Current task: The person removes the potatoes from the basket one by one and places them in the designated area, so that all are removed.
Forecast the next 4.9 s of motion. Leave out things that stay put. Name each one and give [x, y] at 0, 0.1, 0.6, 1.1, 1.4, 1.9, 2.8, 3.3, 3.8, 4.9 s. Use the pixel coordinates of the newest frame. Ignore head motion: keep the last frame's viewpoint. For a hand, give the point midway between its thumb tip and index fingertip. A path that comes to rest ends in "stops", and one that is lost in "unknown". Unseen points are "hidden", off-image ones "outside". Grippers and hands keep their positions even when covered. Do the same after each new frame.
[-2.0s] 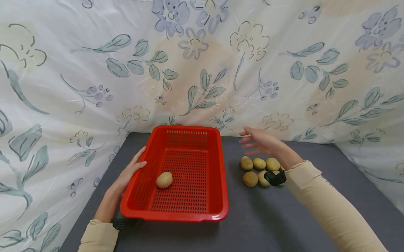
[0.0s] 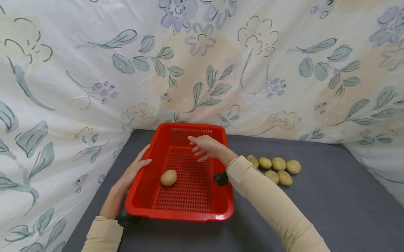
yellow potato: [169, 178] [169, 178] [169, 178] [169, 178] [169, 178] [169, 178] [171, 174] [178, 162] [190, 150] [245, 137]
right hand: [189, 142] [187, 143] [176, 152] [167, 165] [164, 172] [163, 177] [167, 173] [175, 160] [187, 147] [246, 131]

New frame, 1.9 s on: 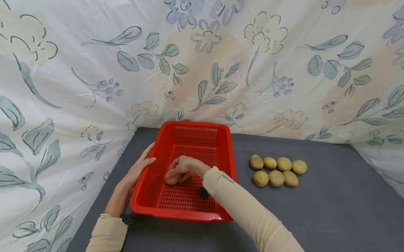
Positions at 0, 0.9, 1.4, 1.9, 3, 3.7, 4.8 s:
yellow potato: [173, 177] [175, 173] [182, 161] [194, 149] [250, 136] [275, 145] [306, 176]
right hand: [167, 176] [171, 171] [179, 159] [192, 146] [252, 131] [279, 139] [311, 172]

